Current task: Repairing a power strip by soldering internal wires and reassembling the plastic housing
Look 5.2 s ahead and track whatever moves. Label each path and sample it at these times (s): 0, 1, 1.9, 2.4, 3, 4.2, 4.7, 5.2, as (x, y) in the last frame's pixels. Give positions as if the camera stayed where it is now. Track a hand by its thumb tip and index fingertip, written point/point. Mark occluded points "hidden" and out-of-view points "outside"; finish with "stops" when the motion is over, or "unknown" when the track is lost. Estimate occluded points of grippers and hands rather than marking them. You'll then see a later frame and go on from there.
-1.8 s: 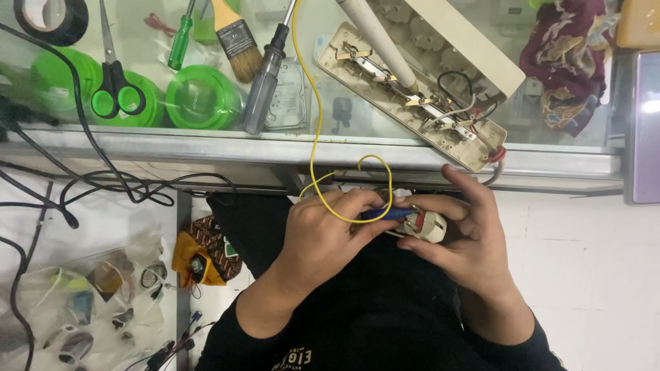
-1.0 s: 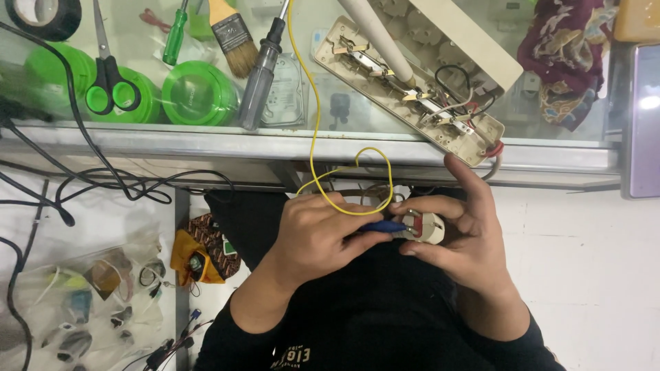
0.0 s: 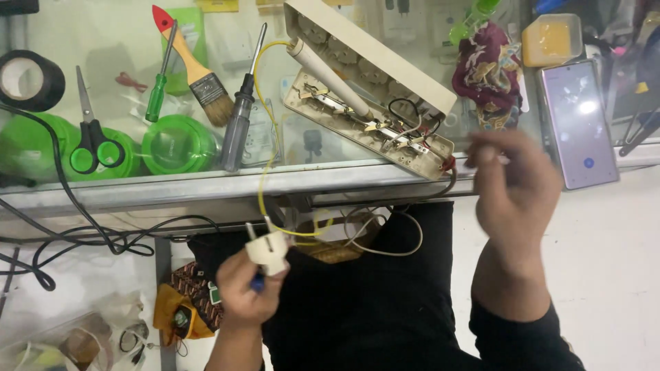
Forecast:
white power plug with cord: (268, 253) (302, 68) (272, 70) (274, 73) (272, 125) (271, 160) (351, 208) (371, 229)
blue-tipped test probe: (258, 282) (317, 104) (297, 102) (295, 111) (280, 151) (263, 202) (315, 248) (323, 230)
white tube test probe with yellow wire: (332, 79) (333, 59) (297, 58) (300, 61) (297, 118) stops
power strip cover with red switch: (369, 62) (369, 55) (365, 53) (363, 50) (401, 75) stops
left hand: (281, 267)/(282, 250) (359, 100)/(342, 76) (333, 82)/(327, 77) (331, 90)/(318, 92) (318, 143)/(311, 160) (288, 188)/(286, 188) (345, 251)/(328, 209) (323, 237)/(329, 219)
right hand: (488, 145)/(471, 140) (439, 97)/(430, 79) (430, 97)/(429, 77) (429, 94)/(425, 69) (323, 178)/(316, 146) (316, 158)/(306, 135) (354, 226)/(342, 184) (367, 228)/(351, 221)

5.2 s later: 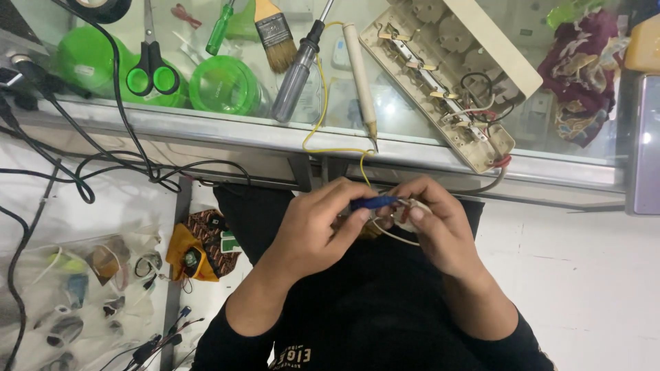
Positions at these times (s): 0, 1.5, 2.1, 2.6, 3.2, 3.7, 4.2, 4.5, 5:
white power plug with cord: (415, 213) (417, 232) (427, 209) (427, 206) (437, 210) (456, 214) stops
blue-tipped test probe: (369, 203) (386, 203) (390, 213) (392, 209) (391, 219) (406, 227) stops
white tube test probe with yellow wire: (360, 78) (360, 78) (360, 78) (360, 78) (360, 78) (362, 63) (393, 113) (395, 107) (391, 80)
left hand: (369, 210)/(377, 194) (381, 208)/(390, 188) (394, 217)/(389, 216) (396, 212)/(392, 203) (362, 224)/(349, 232) (371, 77)/(351, 89) (428, 102)/(437, 96) (431, 94)/(437, 93) (431, 89)/(438, 68)
right hand: (412, 211)/(394, 201) (429, 198)/(408, 203) (414, 211)/(417, 207) (409, 204)/(426, 194) (421, 209)/(432, 198) (441, 214)/(454, 201) (437, 214)/(453, 197) (434, 213)/(449, 196) (439, 211)/(450, 196)

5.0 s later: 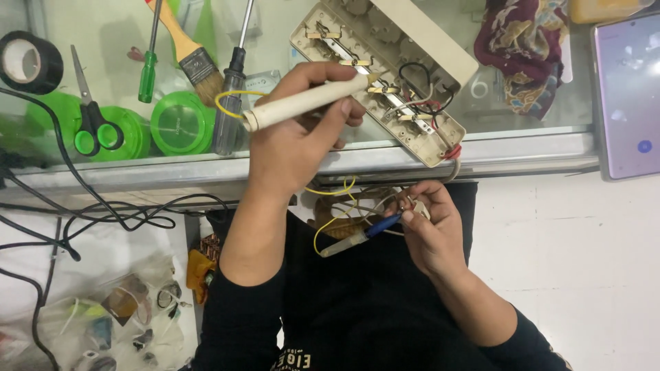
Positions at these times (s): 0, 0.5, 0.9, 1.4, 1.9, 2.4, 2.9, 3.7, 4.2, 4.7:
white power plug with cord: (419, 209) (415, 210) (412, 208) (409, 208) (410, 209) (411, 213) (402, 206) stops
blue-tipped test probe: (371, 232) (369, 234) (366, 233) (364, 231) (363, 231) (364, 235) (358, 231) (356, 232) stops
white tube test probe with yellow wire: (307, 101) (352, 30) (356, 35) (368, 49) (356, 57) outside (362, 22) (344, 10) (366, 34) (370, 43)
left hand: (349, 103)/(350, 80) (384, 70)/(376, 58) (384, 74)/(362, 71) (390, 85)/(365, 63) (388, 88)/(358, 92) (377, 39)/(364, 30) (386, 55)/(364, 49) (377, 51)/(357, 43) (387, 76)/(377, 72) (391, 80)/(381, 77)
right hand: (405, 213)/(414, 194) (400, 215)/(410, 194) (398, 213)/(407, 193) (395, 211)/(403, 192) (389, 211)/(400, 189) (393, 215)/(400, 198) (386, 210)/(391, 194) stops

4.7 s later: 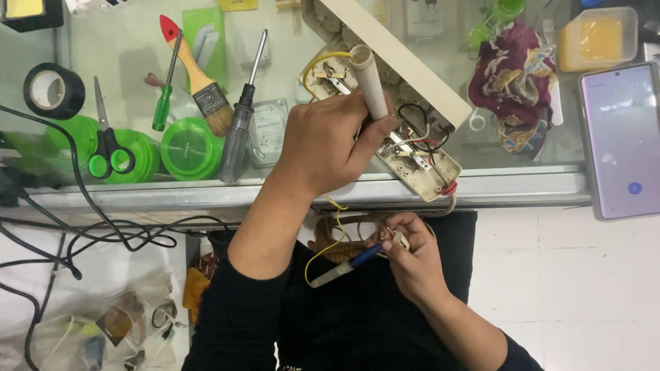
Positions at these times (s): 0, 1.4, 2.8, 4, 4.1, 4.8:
white power plug with cord: (398, 239) hidden (366, 269) (247, 291) (258, 286) (268, 283)
blue-tipped test probe: (353, 263) (349, 267) hidden outside stops
white tube test probe with yellow wire: (370, 85) (306, 68) outside outside stops
left hand: (389, 119)/(380, 114) (346, 106)/(357, 100) outside (270, 293)/(264, 301) (273, 285)/(279, 297) (282, 280)/(281, 297)
right hand: (383, 242)/(391, 226) (377, 251)/(385, 234) (361, 271)/(354, 254) (56, 303)/(95, 287) outside outside

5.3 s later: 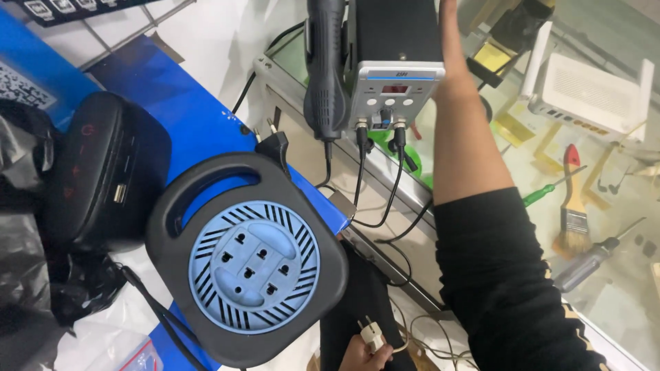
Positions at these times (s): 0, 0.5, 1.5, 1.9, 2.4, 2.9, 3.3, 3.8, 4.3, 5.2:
white power plug with cord: (372, 336) (372, 334) (378, 338) (377, 335) (403, 348) outside outside outside (580, 139) (550, 160)
left hand: (390, 343)/(386, 356) (389, 340)/(383, 352) (396, 345)/(387, 368) (395, 344)/(391, 360) (407, 360)/outside outside outside (629, 248)/(599, 254) (542, 154)/(545, 146) (563, 162)/(528, 130)
right hand: outside/(437, 5) (444, 1)/(405, 25) (382, 130)/(418, 51) (389, 123)/(416, 53) (493, 306)/(474, 282) outside outside outside outside outside

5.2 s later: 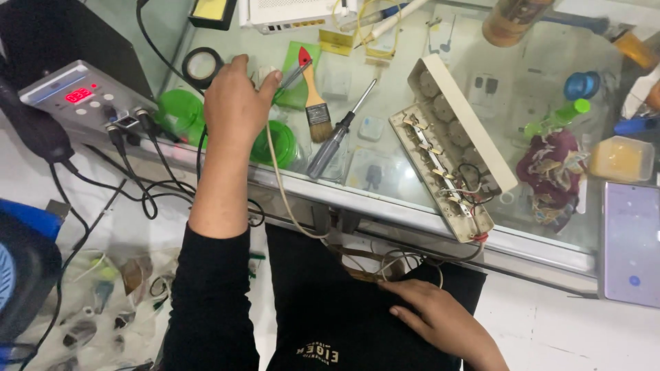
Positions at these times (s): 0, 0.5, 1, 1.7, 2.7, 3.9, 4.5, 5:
power strip base with metal contacts: (440, 173) (440, 173) (440, 173) (442, 168) (454, 199) (457, 217) (454, 204) (461, 204)
power strip cover with red switch: (462, 126) (462, 126) (462, 126) (466, 127) (432, 138) (426, 144) (443, 138) (451, 140)
left hand: (277, 72)/(245, 58) (276, 149)/(266, 141) (429, 203)/(434, 188) (434, 199)/(435, 188) (422, 157)/(470, 130) (428, 164)/(471, 133) (450, 174)/(492, 135) (460, 176)/(496, 128)
right hand: (392, 310)/(380, 285) (397, 308)/(383, 286) (526, 192)/(524, 173) (486, 182)/(512, 181) (460, 222)/(530, 165) (484, 247)/(494, 247) (487, 251)/(492, 256) (484, 248)/(490, 254)

